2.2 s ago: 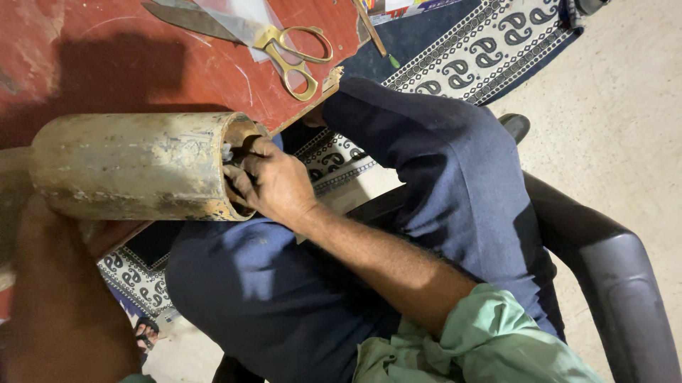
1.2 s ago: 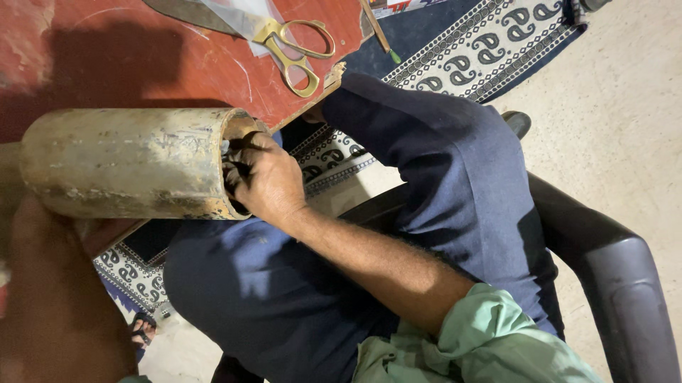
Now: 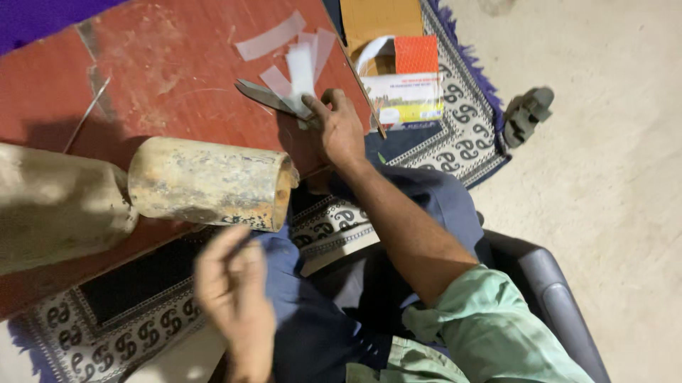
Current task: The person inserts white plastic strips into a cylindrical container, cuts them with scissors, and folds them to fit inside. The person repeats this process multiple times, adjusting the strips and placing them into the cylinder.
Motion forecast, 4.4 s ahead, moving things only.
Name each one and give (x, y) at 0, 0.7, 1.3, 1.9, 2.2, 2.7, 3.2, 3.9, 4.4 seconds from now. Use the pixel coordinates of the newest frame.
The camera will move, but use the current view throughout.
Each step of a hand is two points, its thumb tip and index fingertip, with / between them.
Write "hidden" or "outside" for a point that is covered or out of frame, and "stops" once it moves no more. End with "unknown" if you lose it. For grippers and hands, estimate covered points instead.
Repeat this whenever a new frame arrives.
translucent white plastic strip: (302, 80) (262, 250) (263, 271) (263, 270) (266, 271) (267, 272) (285, 275) (281, 245) (245, 240)
translucent white plastic strip: hidden hidden hidden hidden hidden (316, 119) (337, 204) (291, 242) (252, 243)
left hand: (249, 253)/(236, 234) (254, 242)/(258, 214) (243, 244)/(277, 230) (248, 245)/(280, 229) (248, 244)/(280, 230) (249, 241)/(279, 225) (271, 247)/(286, 226) (268, 221)/(269, 201) (212, 220)/(221, 203)
right hand: (315, 118)/(312, 100) (313, 274)/(299, 263) (306, 97)/(331, 89) (307, 98)/(315, 70) (315, 114)/(311, 74) (314, 106)/(318, 93) (330, 175)/(333, 180) (303, 231)/(306, 234) (281, 258)/(289, 259)

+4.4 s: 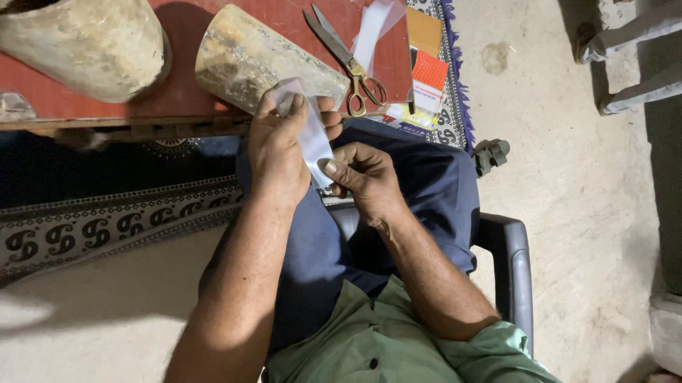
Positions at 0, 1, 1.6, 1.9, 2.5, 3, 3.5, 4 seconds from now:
gold-handled scissors: (353, 66) (353, 66) (353, 66) (353, 66) (353, 68) (356, 94) (386, 191) (390, 206)
translucent white plastic strip: (308, 133) (311, 135) (315, 140) (316, 141) (313, 149) (319, 152) (349, 145) (348, 153)
translucent white plastic strip: (313, 138) (315, 141) (319, 145) (319, 146) (315, 153) (320, 155) (352, 144) (351, 152)
left hand: (299, 97)/(304, 89) (301, 100)/(313, 99) (300, 102)/(319, 106) (300, 102)/(317, 113) (319, 110)/(332, 123) (334, 120)/(346, 131) (350, 151)/(347, 165) (352, 159)/(344, 176)
right hand: (330, 164)/(332, 169) (325, 164)/(328, 171) (321, 167)/(323, 173) (316, 171)/(321, 176) (363, 107)/(370, 93) (352, 117)/(367, 113) (403, 231)/(389, 222) (393, 246)/(395, 237)

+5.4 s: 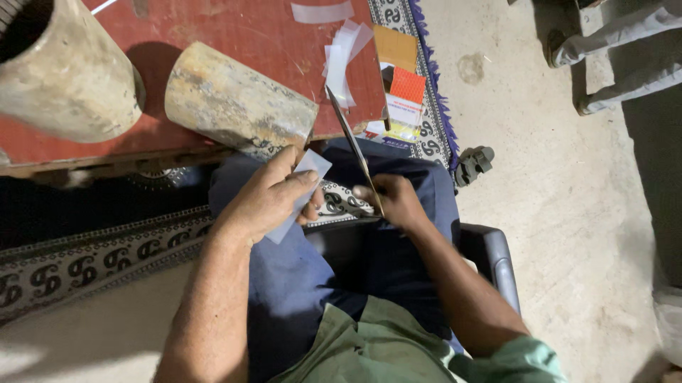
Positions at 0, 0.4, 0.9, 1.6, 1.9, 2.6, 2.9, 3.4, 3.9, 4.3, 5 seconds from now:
gold-handled scissors: (365, 172) (329, 104) (321, 92) stops
translucent white plastic strip: (298, 195) (287, 184) (289, 190) (282, 166) (284, 170) (285, 175) (286, 176) (287, 178) (284, 236) (287, 238) (292, 199)
translucent white plastic strip: (302, 195) (303, 179) (324, 179) (331, 178) (351, 206) (324, 221) (328, 220) (330, 222) (332, 227) (328, 228) (320, 205)
left hand: (313, 174)/(318, 171) (300, 155)/(304, 152) (301, 149)/(301, 142) (321, 161)/(316, 157) (321, 172)/(316, 165) (316, 176)/(317, 169) (323, 178)/(323, 163) (326, 179)/(325, 168) (326, 179)/(328, 181) (326, 179)/(326, 176) (317, 163)/(317, 163)
right hand: (356, 193)/(372, 200) (328, 127)/(343, 126) (322, 167)/(327, 168) (330, 176)/(338, 166) (337, 172)/(337, 165) (337, 178)/(329, 167) (340, 175)/(335, 165) (338, 175)/(335, 170) (339, 180)/(336, 179) (341, 184)/(339, 174) (350, 168)/(346, 165)

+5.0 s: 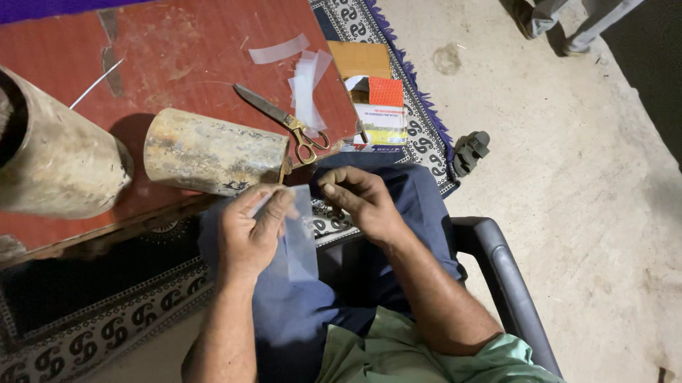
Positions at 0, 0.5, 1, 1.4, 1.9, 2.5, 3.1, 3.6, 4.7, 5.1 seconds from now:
translucent white plastic strip: (273, 234) hidden hidden hidden hidden (267, 207) (271, 217) (260, 218) stops
translucent white plastic strip: (300, 234) (297, 234) (305, 216) (316, 217) (309, 179) (323, 218) (328, 250) (317, 250) stops
left hand: (288, 195)/(291, 195) (303, 199)/(310, 214) (317, 215)/(307, 216) (312, 214)/(310, 210) (317, 203)/(315, 192) (301, 198)/(288, 168) (304, 210)/(303, 205) (297, 211)/(292, 208) stops
right hand: (326, 191)/(322, 189) (321, 209)/(319, 206) (321, 211)/(318, 205) (321, 215)/(324, 204) (354, 164)/(350, 168) (325, 211)/(326, 177) (321, 214)/(315, 195) (327, 210)/(318, 163) (337, 206)/(317, 161) (335, 206)/(317, 164)

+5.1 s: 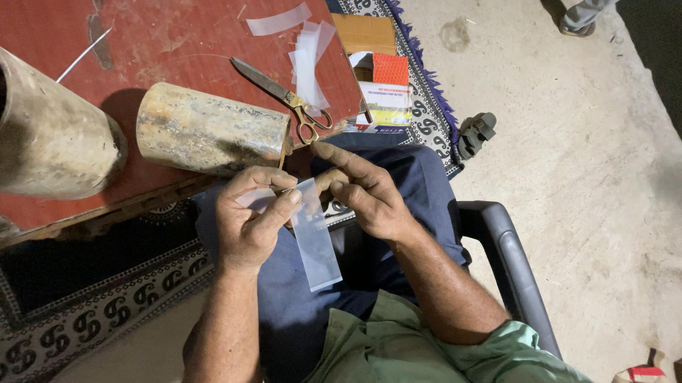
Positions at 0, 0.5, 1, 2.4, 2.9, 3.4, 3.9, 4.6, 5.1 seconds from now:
translucent white plastic strip: (256, 200) (260, 200) (271, 202) hidden hidden (279, 195) (271, 195) (260, 195) (267, 201)
translucent white plastic strip: (314, 235) (319, 236) (326, 238) (322, 240) (315, 218) (316, 247) (326, 203) (307, 202) (310, 199)
left hand: (296, 195)/(289, 187) (298, 194)/(293, 187) (305, 194)/(303, 191) (312, 193)/(311, 195) (300, 179)/(297, 179) (324, 203)/(316, 203) (322, 195)/(318, 198) (300, 183)/(297, 178) (302, 192)/(298, 187)
right hand: (339, 189)/(319, 144) (336, 185)/(318, 149) (319, 193)/(312, 183) (326, 193)/(323, 189) (332, 175)/(327, 169) (329, 208)/(327, 200) (337, 197)/(333, 191) (322, 183)/(320, 180) (321, 196)/(315, 186)

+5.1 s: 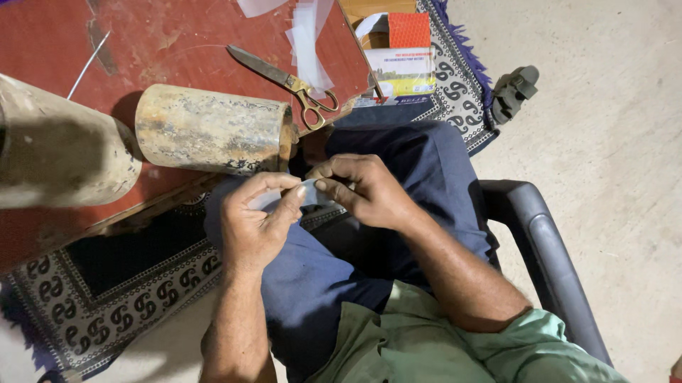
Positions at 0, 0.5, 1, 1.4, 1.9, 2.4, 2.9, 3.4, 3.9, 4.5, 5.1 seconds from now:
translucent white plastic strip: (264, 200) (252, 213) (228, 216) (226, 210) (207, 209) (211, 206) (217, 207) stops
translucent white plastic strip: (310, 194) (292, 192) hidden hidden hidden hidden hidden hidden hidden hidden hidden
left hand: (300, 188)/(295, 183) (274, 192)/(271, 181) (202, 178)/(192, 167) (231, 179)/(209, 162) (204, 176)/(183, 171) (210, 175)/(186, 167) (220, 177)/(200, 173) stops
right hand: (321, 190)/(315, 179) (302, 208)/(296, 174) (284, 167)/(276, 154) (273, 174)/(265, 156) (262, 173)/(256, 159) (266, 171)/(257, 158) (274, 170)/(264, 159) (269, 169)/(260, 158) (266, 175)/(257, 153) (270, 176)/(268, 171) (271, 173)/(273, 167)

